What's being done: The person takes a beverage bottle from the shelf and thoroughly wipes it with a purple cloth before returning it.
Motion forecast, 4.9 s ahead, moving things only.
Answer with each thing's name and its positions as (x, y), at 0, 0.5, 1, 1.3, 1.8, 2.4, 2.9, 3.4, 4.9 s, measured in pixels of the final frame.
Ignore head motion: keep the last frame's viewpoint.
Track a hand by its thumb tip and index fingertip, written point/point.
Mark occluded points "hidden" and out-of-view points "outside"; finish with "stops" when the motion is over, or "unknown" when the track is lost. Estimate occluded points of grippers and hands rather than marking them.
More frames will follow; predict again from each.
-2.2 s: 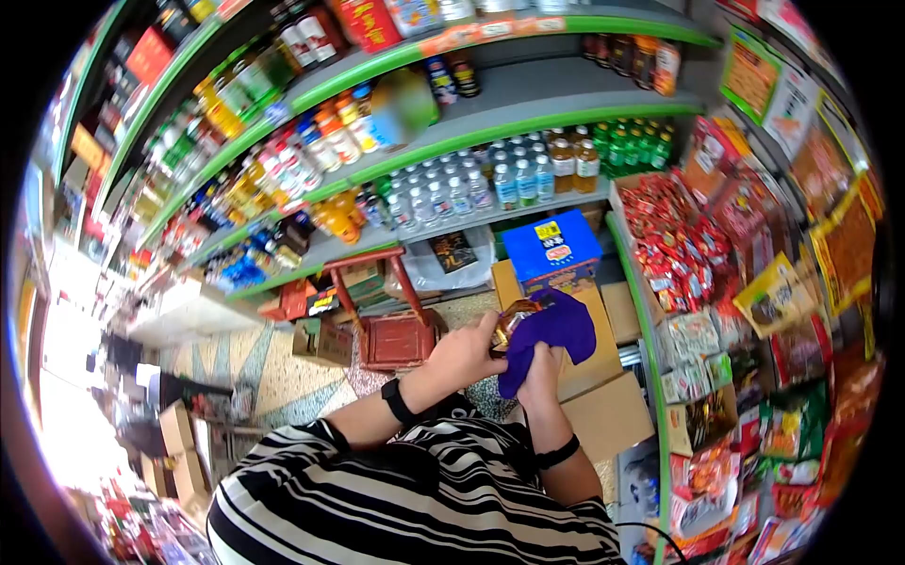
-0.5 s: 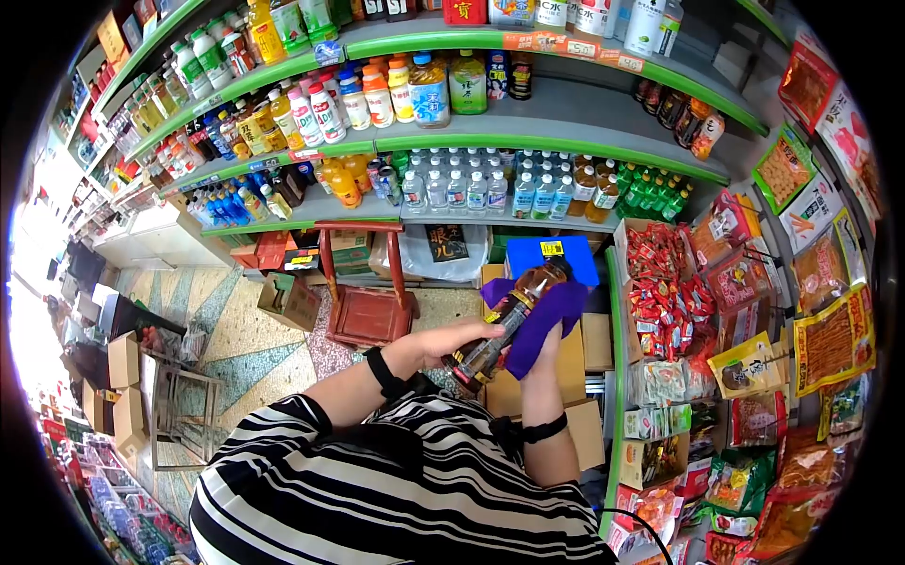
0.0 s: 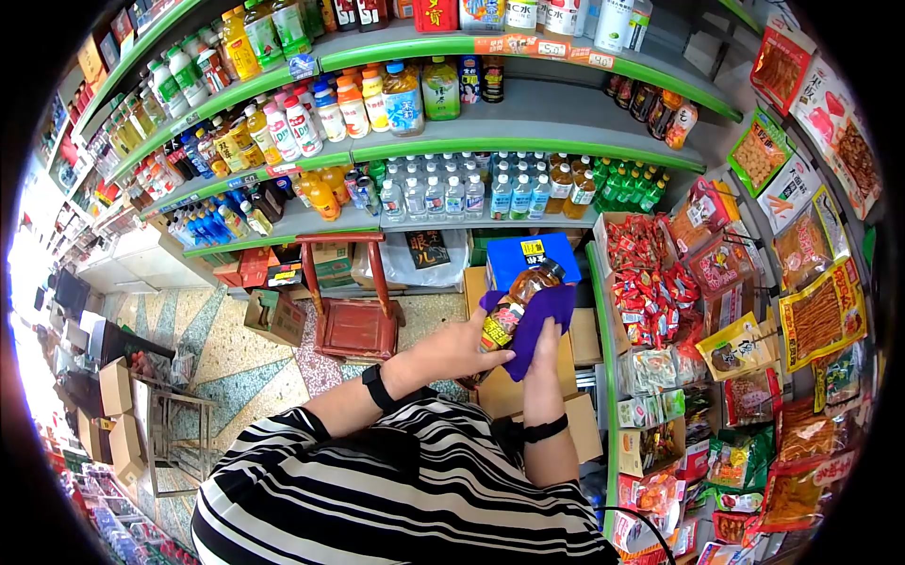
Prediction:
iced tea bottle with black label: (512, 311) (499, 343) (509, 311) (505, 313) (507, 326) (519, 322) (502, 363) (493, 356) (380, 308)
purple cloth: (540, 321) (547, 308) (547, 321) (526, 330) (555, 315) (568, 313) (573, 323) (550, 334) (398, 282)
left hand: (509, 356)/(480, 316) (487, 330)/(505, 359) (500, 340)/(487, 330) (489, 322)/(495, 341) (475, 304)/(514, 349) (510, 358)/(503, 344) (490, 349)/(486, 378) (481, 388)/(464, 356) (370, 332)/(397, 331)
right hand: (548, 306)/(530, 293) (576, 298)/(532, 283) (533, 307)/(533, 296) (521, 321)/(512, 305) (567, 290)/(532, 272) (569, 303)/(561, 296) (579, 321)/(561, 307) (556, 324)/(548, 318) (420, 252)/(382, 243)

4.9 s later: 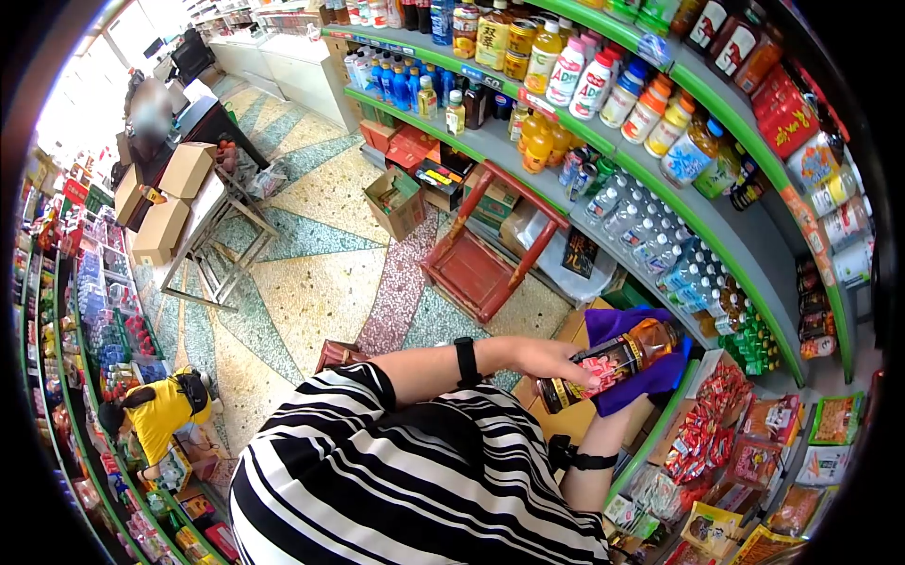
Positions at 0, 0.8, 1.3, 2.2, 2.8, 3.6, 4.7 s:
iced tea bottle with black label: (608, 364) (569, 326) (577, 322) (602, 391) (638, 420) (636, 427) (661, 421)
purple cloth: (643, 362) (625, 320) (600, 323) (642, 372) (650, 434) (620, 439) (654, 453)
left hand: (591, 384)/(591, 380) (555, 359)/(541, 330) (563, 323)/(564, 348) (593, 373)/(585, 420) (628, 438)/(626, 411) (687, 409)/(693, 396) (660, 398)/(664, 388)
right hand: (680, 360)/(653, 316) (633, 309)/(619, 294) (623, 307)/(591, 291) (668, 384)/(647, 357) (663, 415)/(660, 398) (627, 431)/(626, 414) (670, 441)/(666, 430)

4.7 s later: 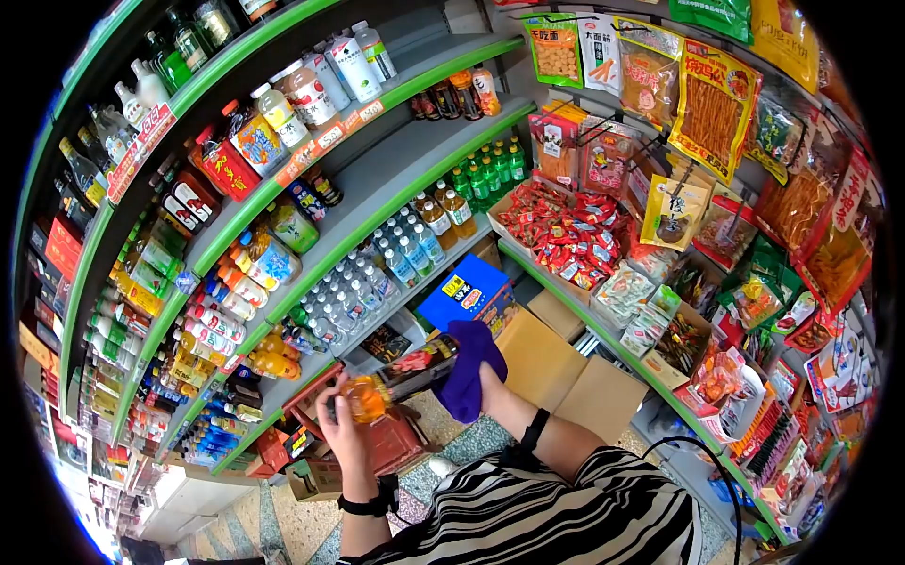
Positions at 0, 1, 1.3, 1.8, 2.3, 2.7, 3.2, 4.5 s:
iced tea bottle with black label: (399, 379) (445, 359) (440, 381) (426, 399) (400, 411) (394, 420) (421, 385) (427, 398)
purple cloth: (470, 367) (476, 354) (494, 336) (480, 355) (460, 373) (432, 412) (441, 391) (436, 357)
left hand: (337, 398)/(339, 389) (455, 420)/(427, 376) (441, 442)/(420, 396) (426, 443)/(406, 401) (388, 413)/(376, 400) (377, 399)/(375, 395) (419, 413)/(408, 398) (394, 402)/(442, 419)
right hand: (458, 349)/(443, 354) (461, 348)/(454, 356) (472, 336)/(467, 334) (459, 346)/(456, 352) (435, 387)/(433, 377) (419, 425)/(405, 407) (420, 375)/(424, 355) (440, 332)/(414, 339)

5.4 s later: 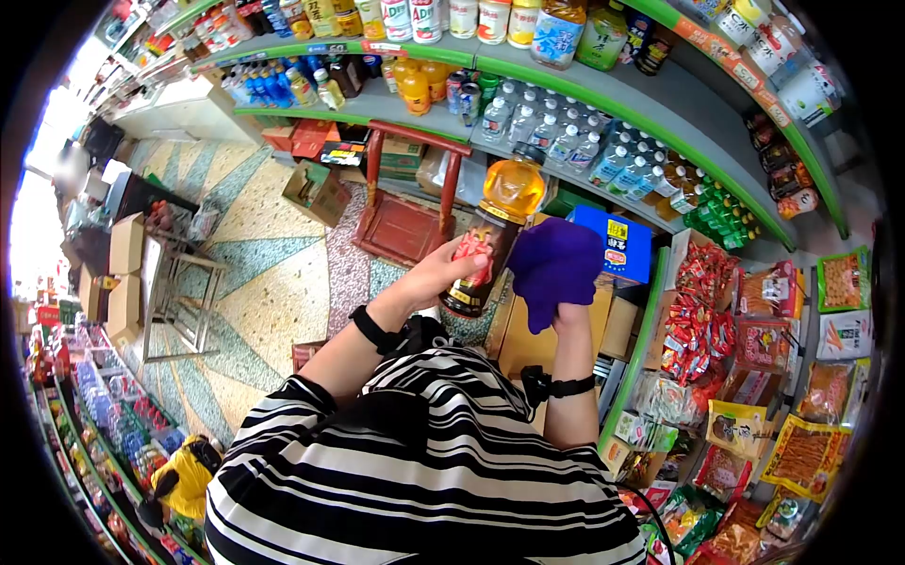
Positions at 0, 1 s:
iced tea bottle with black label: (492, 236) (465, 152)
purple cloth: (554, 267) (481, 187)
left hand: (484, 257)/(492, 243) (456, 178)/(463, 172)
right hand: (554, 262)/(547, 240) (538, 229)/(537, 229)

